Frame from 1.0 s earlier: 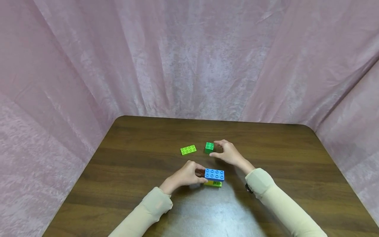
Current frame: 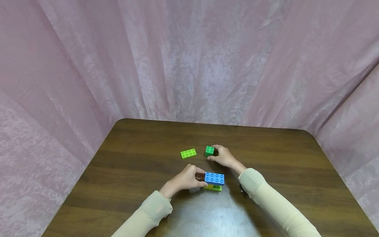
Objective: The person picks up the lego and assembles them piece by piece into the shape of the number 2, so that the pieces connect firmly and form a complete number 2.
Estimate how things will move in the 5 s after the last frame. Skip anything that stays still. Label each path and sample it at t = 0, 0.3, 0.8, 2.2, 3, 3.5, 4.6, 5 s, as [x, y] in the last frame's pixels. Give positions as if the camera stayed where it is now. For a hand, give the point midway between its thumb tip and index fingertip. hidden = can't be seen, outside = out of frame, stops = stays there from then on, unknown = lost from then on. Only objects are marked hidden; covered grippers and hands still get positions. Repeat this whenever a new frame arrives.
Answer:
green square lego brick: [210, 151] [210, 152] [212, 149] [223, 166] [221, 171] stops
right hand: [208, 151] [208, 151] [211, 150] [220, 166] [218, 171] [218, 172] stops

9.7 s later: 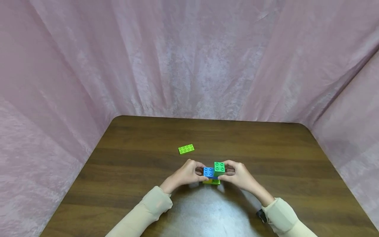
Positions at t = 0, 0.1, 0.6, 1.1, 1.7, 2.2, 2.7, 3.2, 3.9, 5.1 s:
left hand: [206, 174] [206, 175] [206, 175] [205, 175] [206, 175] [203, 166] [192, 149] [184, 147] [180, 148] [181, 148]

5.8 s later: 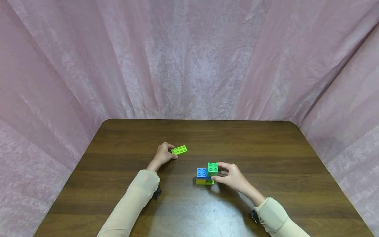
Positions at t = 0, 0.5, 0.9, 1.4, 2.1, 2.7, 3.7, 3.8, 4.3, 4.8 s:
lime green flat lego plate: [179, 150] [179, 150] [181, 151] [182, 150] [190, 150] [199, 155] [206, 161] [207, 161] [209, 164] [210, 165]
left hand: [175, 152] [175, 152] [176, 152] [178, 152] [185, 152] [194, 155] [200, 161] [201, 162] [203, 164] [204, 166]

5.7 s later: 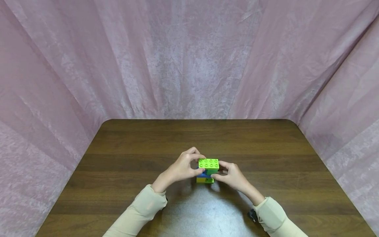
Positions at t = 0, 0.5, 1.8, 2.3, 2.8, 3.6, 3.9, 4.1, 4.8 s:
left hand: [203, 164] [203, 164] [203, 164] [203, 163] [200, 171] stops

